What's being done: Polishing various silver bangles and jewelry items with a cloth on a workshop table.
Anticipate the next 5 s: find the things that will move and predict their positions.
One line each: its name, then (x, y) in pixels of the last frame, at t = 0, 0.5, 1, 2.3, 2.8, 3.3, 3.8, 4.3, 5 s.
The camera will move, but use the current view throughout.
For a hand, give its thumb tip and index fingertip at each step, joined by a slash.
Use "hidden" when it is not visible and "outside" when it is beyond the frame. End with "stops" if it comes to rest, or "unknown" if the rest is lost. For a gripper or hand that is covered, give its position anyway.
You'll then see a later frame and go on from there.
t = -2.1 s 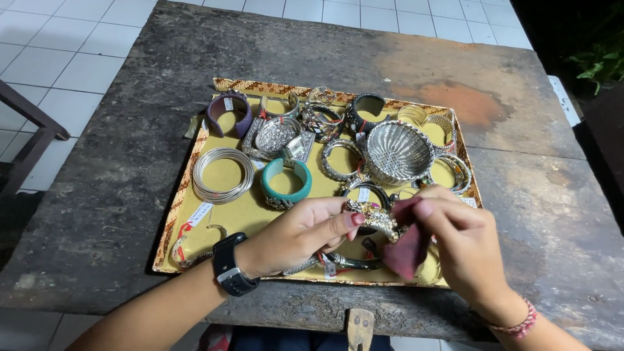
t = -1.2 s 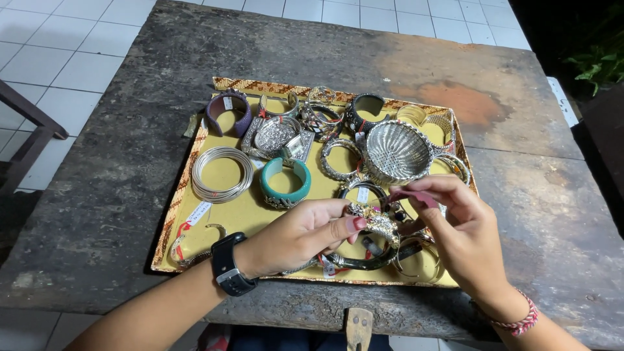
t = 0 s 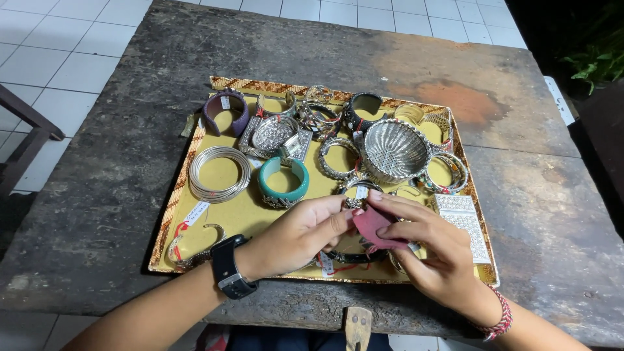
maroon polishing cloth: (376, 230) (377, 233) (383, 230) (387, 235) (393, 247) (395, 233) (386, 221) (386, 231) (369, 240)
dark bangle with ornate jeweled gold heads: (353, 230) (355, 225) (355, 236) (360, 227) (364, 236) (364, 235) (357, 212) (358, 221) (360, 255)
left hand: (354, 217)/(379, 206) (361, 224)/(364, 239) (366, 239)/(362, 245) (360, 229)/(365, 241) (366, 235)/(364, 260) (364, 238)/(359, 257) (350, 209)/(356, 225) (360, 224)/(382, 224) (367, 246)/(382, 238)
right hand: (390, 238)/(383, 235) (376, 238)/(377, 203) (385, 228)/(375, 242) (384, 238)/(363, 206) (382, 228)/(374, 243) (394, 215)/(392, 241) (397, 218)/(367, 197) (394, 215)/(379, 205) (388, 242)/(354, 224)

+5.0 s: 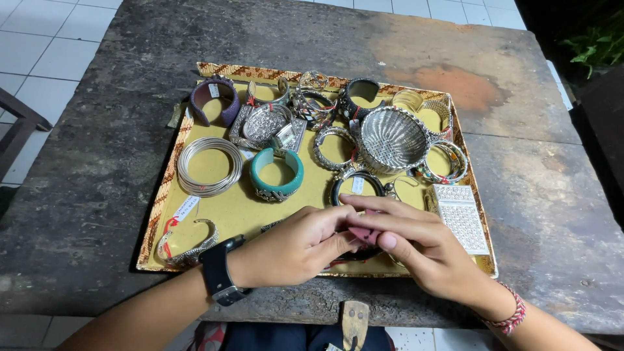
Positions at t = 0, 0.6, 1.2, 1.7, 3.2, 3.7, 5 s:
maroon polishing cloth: (365, 235) (380, 226) (400, 247) (373, 245) (393, 227) (388, 225) (414, 239)
dark bangle with ornate jeweled gold heads: (355, 250) (357, 230) (361, 222) (366, 225) (353, 229) (361, 244) (364, 254)
left hand: (362, 241)/(378, 232) (361, 241)/(384, 231) (355, 223)/(369, 232) (362, 235)/(360, 249) (361, 234)/(344, 244) (364, 260)/(345, 258) (368, 267)/(362, 256)
right hand: (384, 237)/(348, 218) (379, 232)/(367, 223) (424, 249)/(411, 249) (377, 244)/(374, 208) (384, 221)/(380, 197) (383, 240)/(371, 225) (413, 250)/(391, 234)

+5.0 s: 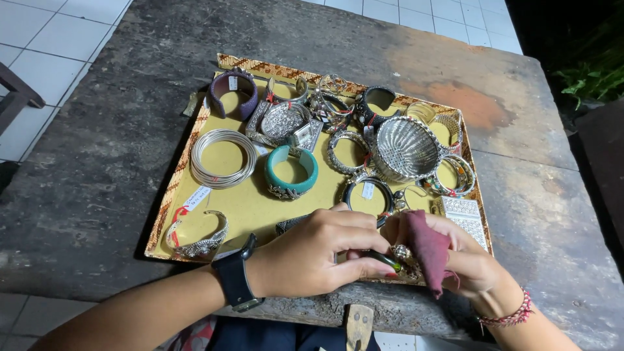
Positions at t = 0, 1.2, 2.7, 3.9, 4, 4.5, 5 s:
maroon polishing cloth: (427, 248) (413, 215) (405, 223) (431, 207) (429, 207) (420, 210) (424, 213)
dark bangle with ornate jeweled gold heads: (392, 257) (293, 97) (226, 166) (237, 159) stops
square woven silver box: (292, 226) (292, 226) (292, 226) (292, 226) (292, 226) (315, 248) (287, 240)
left hand: (390, 272)/(383, 260) (295, 115)/(296, 103) (215, 177)/(218, 158) (314, 206)/(320, 181) (339, 204)/(345, 187) (332, 265)/(321, 217) (281, 254)/(301, 208)
right hand: (427, 258)/(404, 241) (406, 210)/(433, 234) (403, 218)/(433, 239) (422, 201)/(446, 217) (418, 203)/(405, 193) (404, 215)/(419, 212) (405, 214)/(420, 216)

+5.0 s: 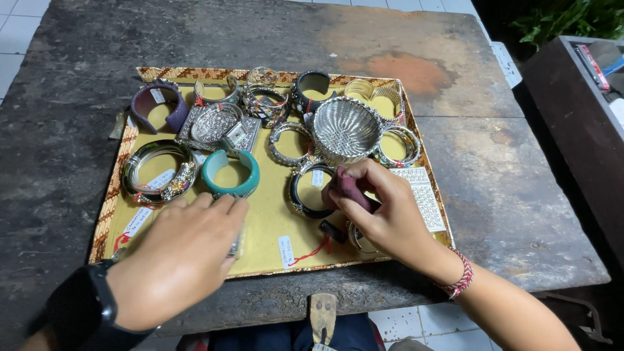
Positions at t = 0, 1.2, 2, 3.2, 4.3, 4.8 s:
maroon polishing cloth: (351, 190) (374, 157) (330, 211) (340, 227) (345, 235) (346, 234)
square woven silver box: (235, 244) (208, 230) stops
ridged silver cuff bracelet: (363, 239) (367, 208) (306, 201) (315, 231) (352, 231) (345, 229)
left hand: (229, 259)/(242, 209) (340, 203)/(349, 193) (277, 202)/(300, 187) (329, 234)/(318, 218) (357, 260)/(345, 193) (367, 269)/(342, 196)
right hand: (334, 195)/(348, 194) (379, 156)/(390, 153) (350, 218)/(346, 220) (331, 220)/(334, 215) (326, 227)/(352, 245) (330, 229)/(351, 251)

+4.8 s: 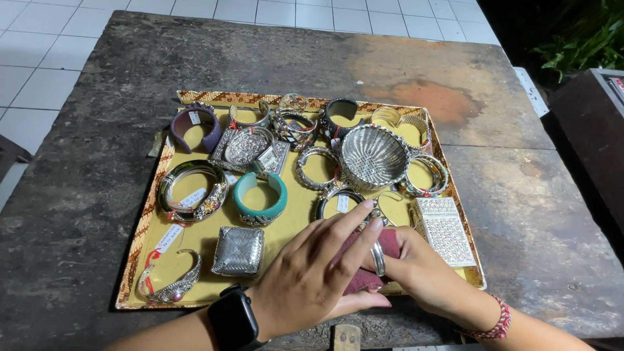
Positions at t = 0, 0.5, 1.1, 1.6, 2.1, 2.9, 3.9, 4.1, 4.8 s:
maroon polishing cloth: (372, 263) (374, 257) (371, 268) (376, 257) (375, 260) (377, 255) (365, 276) (366, 267) (364, 289)
ridged silver cuff bracelet: (376, 260) (374, 256) (371, 263) (375, 262) (380, 266) (378, 266) (380, 279) (374, 260) (384, 279)
left hand: (396, 302)/(377, 228) (391, 291)/(372, 222) (385, 288)/(368, 228) (379, 279)/(370, 228) (380, 275)/(376, 229) (384, 289)/(375, 230) (393, 311)/(379, 239) (386, 288)/(368, 221) (390, 298)/(380, 244)
right hand: (357, 257)/(378, 281) (356, 257)/(379, 275) (350, 269)/(370, 277) (354, 250)/(373, 273) (358, 248)/(375, 274) (358, 240)/(360, 249) (363, 245)/(368, 255) (357, 263)/(352, 242) (355, 264)/(363, 253)

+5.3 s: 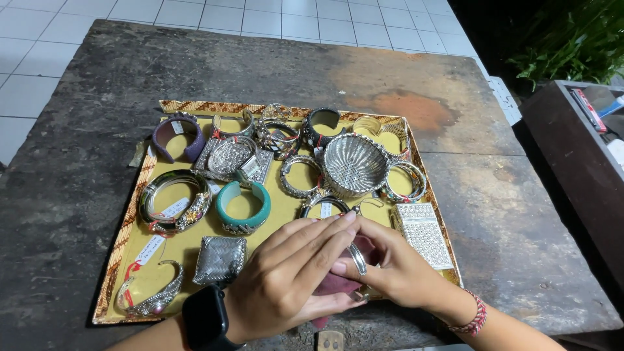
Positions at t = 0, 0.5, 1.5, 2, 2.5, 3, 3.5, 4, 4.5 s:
maroon polishing cloth: (339, 277) (334, 283) (341, 295) (345, 295) (336, 299) (339, 281) (330, 264) (333, 273) (335, 245)
ridged silver cuff bracelet: (357, 263) (358, 264) (360, 288) (362, 290) (361, 281) (361, 277) (348, 267) (349, 277) (343, 250)
left hand: (364, 291)/(351, 226) (372, 299)/(352, 231) (381, 332)/(360, 248) (375, 341)/(359, 251) (371, 335)/(357, 244) (372, 329)/(354, 245) (354, 307)/(349, 232) (364, 317)/(361, 237) (354, 283)/(344, 213)
right hand: (334, 266)/(323, 237) (342, 254)/(354, 263) (349, 263)/(353, 272) (344, 266)/(354, 271) (332, 268)/(336, 268) (332, 294)/(320, 258) (332, 282)/(321, 248) (358, 259)/(342, 260) (352, 227)/(349, 242)

